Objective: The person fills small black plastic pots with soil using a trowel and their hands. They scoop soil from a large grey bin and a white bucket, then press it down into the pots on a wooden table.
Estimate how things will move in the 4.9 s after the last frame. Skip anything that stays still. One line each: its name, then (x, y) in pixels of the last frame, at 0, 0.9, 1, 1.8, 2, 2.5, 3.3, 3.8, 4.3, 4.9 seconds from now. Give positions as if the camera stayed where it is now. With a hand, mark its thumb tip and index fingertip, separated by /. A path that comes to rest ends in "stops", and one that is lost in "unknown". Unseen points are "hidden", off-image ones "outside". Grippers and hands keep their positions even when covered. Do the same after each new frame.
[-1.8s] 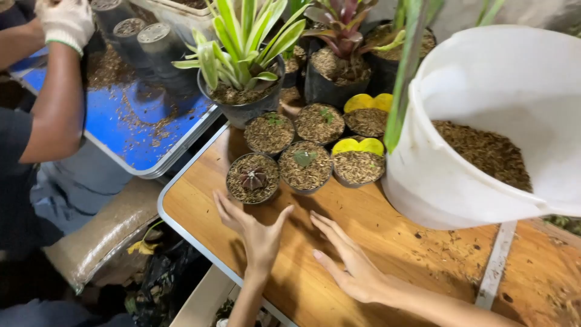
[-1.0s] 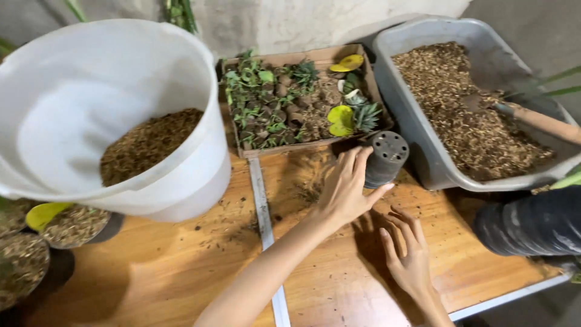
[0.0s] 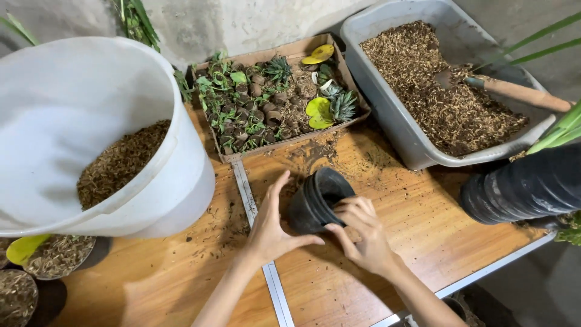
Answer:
small black plastic pot: (310, 206) (313, 200) (318, 199) (316, 208) (311, 210) (327, 199) (349, 158) (344, 147) (348, 153) (339, 162)
short stack of black plastic pots: (330, 195) (331, 188) (337, 187) (369, 163) (363, 149) (383, 168) stops
trowel with wooden handle: (495, 87) (495, 87) (495, 87) (495, 87) (495, 87) (495, 87) (497, 95) (483, 34) (502, 94) (473, 64)
left hand: (323, 243)/(287, 174) (325, 226)/(307, 170) (328, 229)/(311, 170) (317, 234)/(300, 184) (315, 241)/(291, 187) (331, 229)/(304, 175) (356, 191)/(324, 139) (352, 180)/(319, 131) (356, 186)/(319, 134) (347, 195)/(310, 143)
right hand: (329, 226)/(328, 220) (337, 209)/(337, 213) (342, 209)/(342, 212) (401, 162)/(388, 160) (389, 162)/(383, 151) (400, 164)/(411, 163) (490, 106)/(501, 105) (482, 25)/(488, 29) (517, 91)/(507, 92) (479, 69)/(482, 72)

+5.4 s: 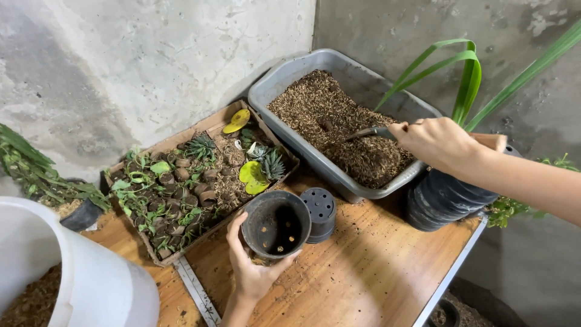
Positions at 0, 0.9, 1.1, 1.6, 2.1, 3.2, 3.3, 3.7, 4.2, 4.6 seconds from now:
small black plastic pot: (275, 225) (285, 197) (288, 187) (283, 192) (284, 194) (332, 109) (336, 109) (344, 115) stops
trowel with wooden handle: (404, 134) (399, 120) (402, 132) (373, 88) (389, 106) stops
left hand: (296, 253)/(244, 216) (307, 227)/(253, 188) (308, 215)/(253, 172) (303, 216)/(256, 183) (304, 218)/(259, 186) (343, 132)/(315, 84) (349, 130)/(320, 89) (355, 139)/(326, 95) (353, 138)/(321, 94) (353, 139)/(320, 94)
right hand: (419, 134)/(408, 129) (401, 131)/(406, 105) (411, 145)/(414, 115) (376, 95)/(379, 86) (331, 135)/(335, 126) (362, 63)/(359, 91) (367, 51)/(364, 80) (353, 50)/(353, 80) (346, 53)/(347, 89) (344, 53)/(345, 91)

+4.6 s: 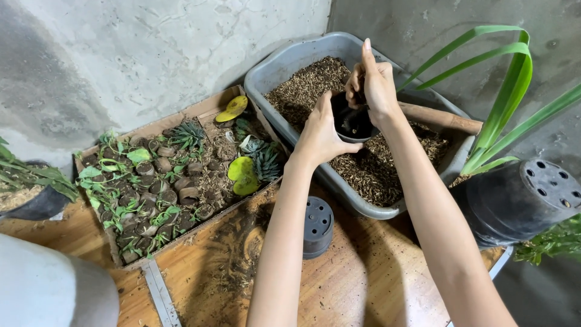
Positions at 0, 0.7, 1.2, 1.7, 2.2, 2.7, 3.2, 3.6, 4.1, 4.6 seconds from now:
small black plastic pot: (352, 118) (352, 120) (352, 120) (352, 119) (351, 120) (345, 114) (336, 109) (337, 111) (337, 112) (342, 112)
left hand: (363, 149)/(329, 90) (363, 149)/(328, 90) (362, 148)/(331, 89) (362, 150)/(328, 90) (362, 149)/(332, 92) (356, 140)/(326, 89) (351, 133)/(313, 87) (351, 135)/(314, 88) (346, 136)/(314, 89) (355, 140)/(325, 90)
right hand: (364, 41)/(360, 91) (367, 41)/(360, 92) (368, 42)/(363, 91) (366, 43)/(364, 93) (362, 44)/(366, 88) (342, 74)/(345, 100) (382, 137)/(388, 140) (360, 143)/(371, 142) (384, 88)/(379, 117) (353, 49)/(355, 68)

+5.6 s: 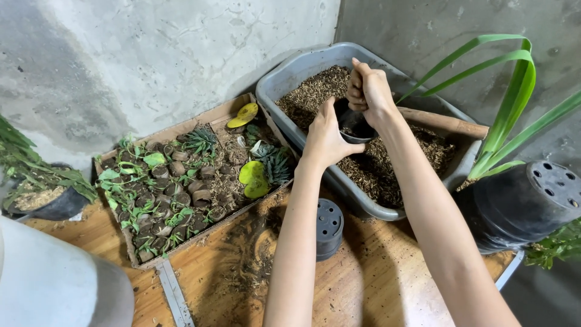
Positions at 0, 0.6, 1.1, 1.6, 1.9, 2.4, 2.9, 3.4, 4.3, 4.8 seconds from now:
left hand: (366, 148)/(335, 101) (367, 148)/(331, 96) (366, 149)/(330, 97) (353, 143)/(328, 96) (363, 143)/(330, 97) stops
right hand: (352, 59)/(358, 83) (354, 58)/(367, 87) (353, 58)/(354, 89) (341, 82)/(350, 100) (398, 109)/(395, 133) (372, 152)/(380, 152) (398, 80)/(391, 106) (367, 54)/(370, 70) (365, 50)/(345, 66) (369, 51)/(342, 68)

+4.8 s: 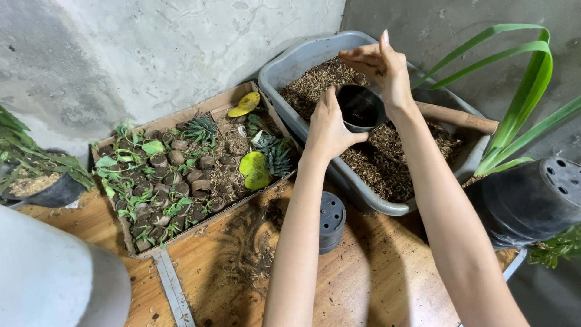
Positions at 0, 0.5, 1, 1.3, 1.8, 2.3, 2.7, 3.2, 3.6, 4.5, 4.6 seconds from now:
small black plastic pot: (359, 108) (346, 102) (345, 103) (348, 103) (356, 109) (356, 110) (347, 99) (305, 101) (255, 279) outside outside
left hand: (369, 136)/(335, 87) (359, 125)/(319, 80) (358, 126)/(318, 81) (360, 130)/(325, 83) (366, 137)/(336, 84) (367, 139)/(331, 86) (363, 116)/(322, 87) (333, 120)/(263, 89) (281, 312)/(218, 255) outside outside
right hand: (381, 36)/(350, 54) (361, 140)/(373, 135) (371, 145)/(375, 144) (396, 72)/(390, 103) (375, 37)/(364, 66) (374, 37)/(348, 88) (410, 38)/(369, 64) (386, 61)/(385, 103) (386, 133)/(376, 126) (365, 106)/(376, 140) (353, 113)/(357, 146)

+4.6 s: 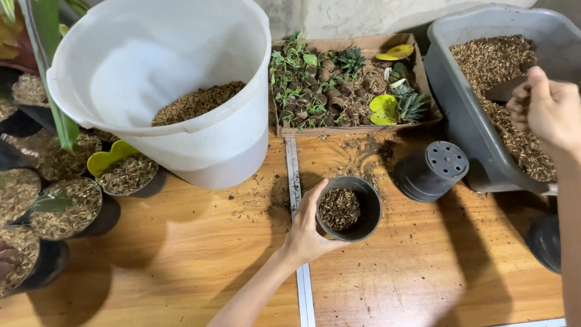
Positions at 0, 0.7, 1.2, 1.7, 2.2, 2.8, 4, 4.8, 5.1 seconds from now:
small black plastic pot: (348, 209) (352, 219) (350, 221) (349, 218) stops
left hand: (354, 240)/(324, 182) (353, 250)/(331, 185) (353, 252)/(332, 183) (354, 250)/(333, 182) (353, 251)/(336, 181) (355, 252)/(337, 182) (356, 252)/(333, 187) (353, 248)/(334, 187) (354, 246)/(333, 185)
right hand: (536, 69)/(520, 104) (358, 146)/(352, 183) (346, 196)/(341, 214) (356, 229)/(354, 238) (357, 234)/(359, 244) (377, 216)/(361, 225) (536, 105)/(545, 134) (334, 194)/(346, 223) (318, 198)/(338, 226)

